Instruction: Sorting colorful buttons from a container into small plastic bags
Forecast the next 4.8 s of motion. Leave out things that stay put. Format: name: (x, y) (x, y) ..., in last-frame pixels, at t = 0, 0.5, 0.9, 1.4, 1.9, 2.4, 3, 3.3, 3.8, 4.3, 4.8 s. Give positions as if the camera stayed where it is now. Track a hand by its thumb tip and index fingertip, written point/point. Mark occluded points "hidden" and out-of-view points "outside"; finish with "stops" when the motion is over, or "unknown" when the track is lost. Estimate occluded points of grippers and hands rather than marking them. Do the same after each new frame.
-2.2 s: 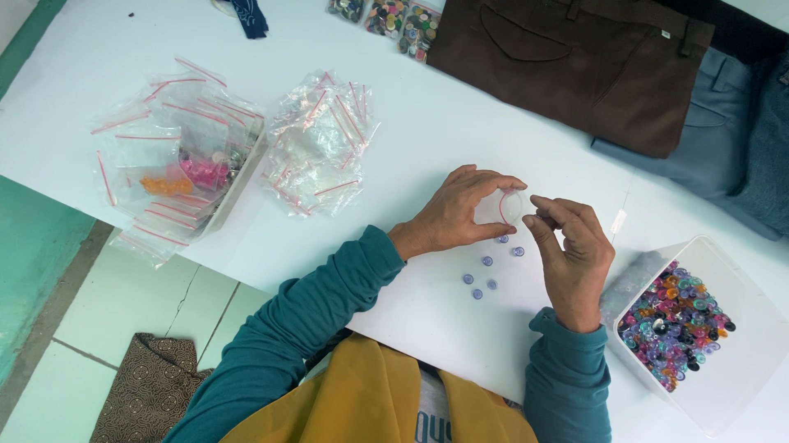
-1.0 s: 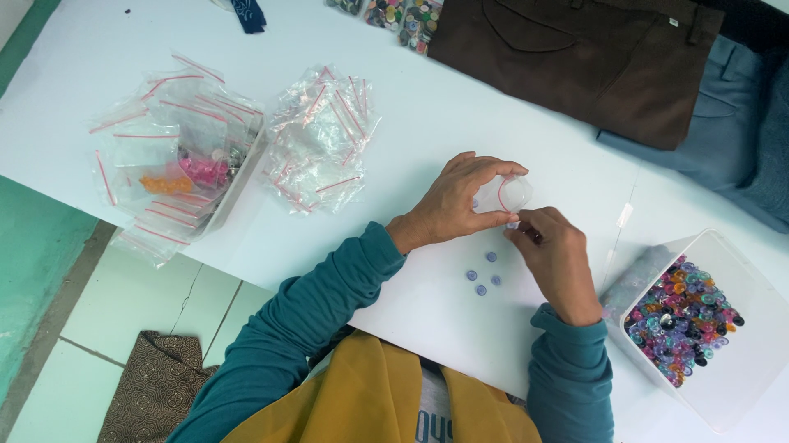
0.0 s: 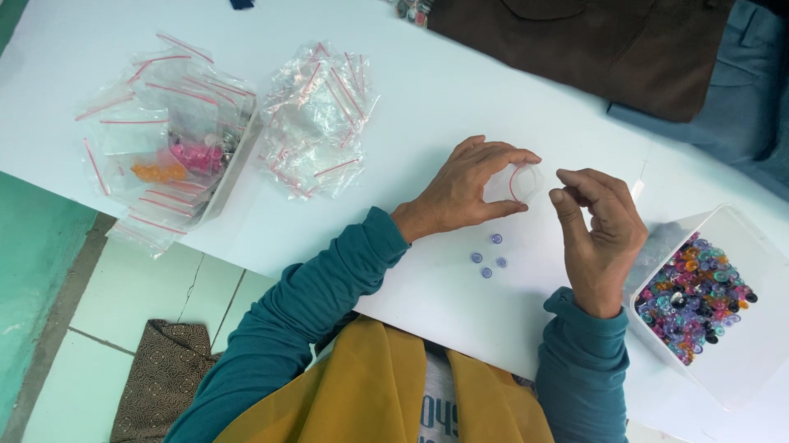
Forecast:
small clear zip bag with red seal: (515, 185) (518, 188) (521, 191) (526, 216) (527, 215) (527, 209) (527, 210) (525, 211) (512, 185) (535, 168) (553, 175)
translucent purple button: (502, 262) (503, 264) (521, 251) (554, 227) hidden hidden hidden hidden hidden hidden hidden
translucent purple button: (497, 239) (497, 239) (496, 242) (553, 227) hidden hidden hidden hidden hidden hidden hidden
translucent purple button: (486, 272) (486, 272) (486, 272) (486, 272) (486, 272) (511, 262) (553, 246) hidden hidden hidden hidden
translucent purple button: (476, 257) (476, 257) (476, 257) (476, 257) (476, 257) (479, 263) (552, 244) hidden hidden hidden hidden
left hand: (528, 208)/(535, 158) (529, 214)/(537, 163) (530, 218)/(539, 165) (535, 241)/(550, 191) (537, 240)/(549, 191) (534, 234)/(548, 184) (535, 236)/(550, 186) (535, 238)/(547, 186) (533, 215)/(519, 161) (524, 183)/(522, 148) (523, 199)/(532, 162)
right hand: (556, 186)/(563, 170) (500, 267)/(514, 240) (495, 247)/(496, 236) (547, 230)/(558, 214) (558, 219)/(569, 205) (478, 267)/(485, 253) (548, 251)/(555, 234) (551, 225)/(559, 208) (569, 192)/(577, 172) (533, 184)/(530, 182) (525, 192)/(533, 190)

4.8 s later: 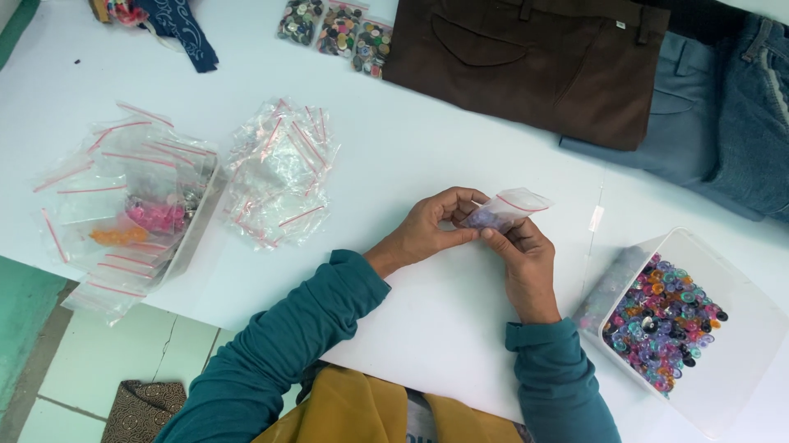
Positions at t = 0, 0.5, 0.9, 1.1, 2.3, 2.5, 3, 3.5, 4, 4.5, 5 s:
small clear zip bag with red seal: (507, 210) (491, 210) (492, 210) (498, 216) (483, 207) (483, 208) (476, 199) (474, 196) (493, 209) (488, 210) (488, 216)
left hand: (481, 236)/(486, 199) (479, 228)/(471, 229) (476, 219)/(473, 216) (478, 221)/(473, 222) (480, 221)/(480, 188) (480, 220)/(479, 200) (474, 210)/(472, 214) (472, 205)/(470, 205) (473, 220)/(473, 211) (471, 223)/(468, 222) (477, 231)/(474, 227)
right hand: (482, 229)/(491, 226) (479, 227)/(484, 227) (488, 218)/(484, 225) (467, 228)/(472, 229) (488, 226)/(489, 216) (480, 230)/(481, 221) (482, 233)/(485, 218) (494, 227)/(487, 223) (499, 222)/(494, 226) (478, 230)/(485, 229) (479, 228)/(485, 233)

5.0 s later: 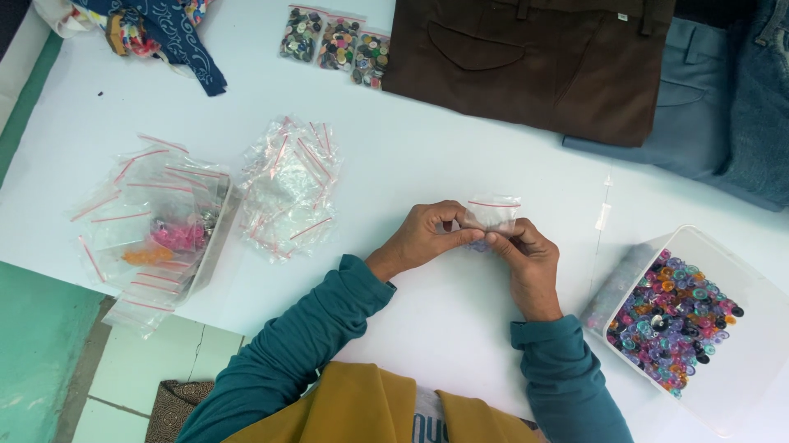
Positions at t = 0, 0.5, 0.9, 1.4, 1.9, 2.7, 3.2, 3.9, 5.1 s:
small clear zip bag with red seal: (491, 220) (491, 227) (487, 229) (492, 222) (496, 228) (488, 221) (494, 222) (490, 233) (497, 238)
right hand: (483, 233)/(488, 237) (499, 228)/(503, 230) (489, 235)/(495, 233) (501, 232)/(504, 233) (472, 242)/(478, 232) (476, 231)/(476, 231) (509, 229)/(507, 226) (507, 231)/(508, 223) (489, 241)/(496, 230)

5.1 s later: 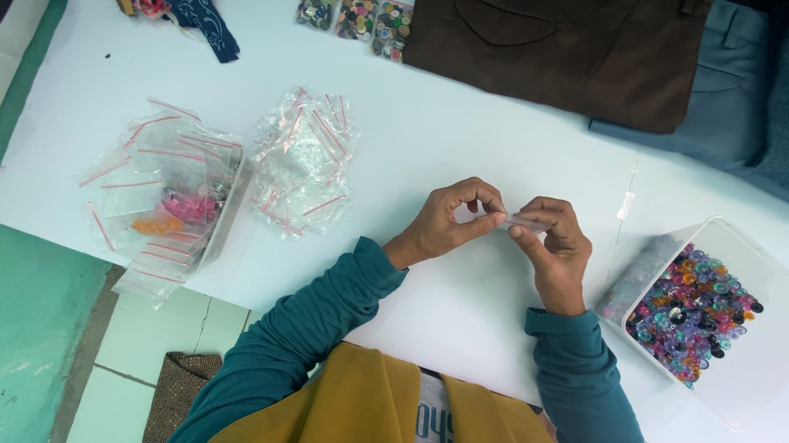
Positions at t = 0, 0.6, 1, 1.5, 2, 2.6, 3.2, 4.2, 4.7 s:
small clear zip bag with red seal: (520, 224) (518, 217) (515, 217) (516, 208) (516, 207) (522, 215) (467, 219) (178, 241) (188, 204)
left hand: (502, 218)/(501, 214) (496, 207)/(497, 202) (496, 206)/(497, 202) (493, 199)/(494, 195) (490, 199)/(494, 196) (493, 224)/(494, 204) (432, 236)/(429, 235) (138, 282)/(119, 267) (180, 244)/(155, 226)
right hand: (511, 226)/(518, 216) (507, 225)/(512, 219) (505, 224)/(512, 216) (543, 209)/(546, 207) (535, 216)/(538, 211) (483, 224)/(486, 225) (459, 233)/(460, 232) (157, 241)/(154, 211) (170, 204)/(158, 177)

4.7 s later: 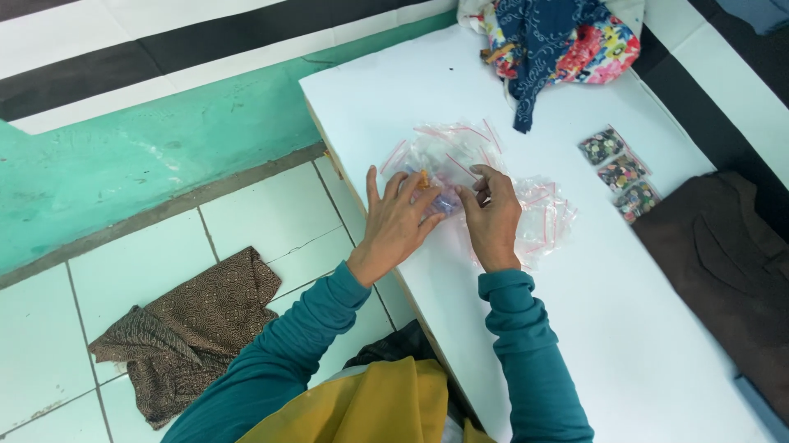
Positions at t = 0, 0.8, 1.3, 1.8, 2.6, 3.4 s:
small clear zip bag with red seal: (451, 192) (430, 204) stops
left hand: (445, 214)/(438, 190) (539, 281)/(542, 257) outside outside outside outside
right hand: (460, 187)/(475, 169) outside outside outside outside outside

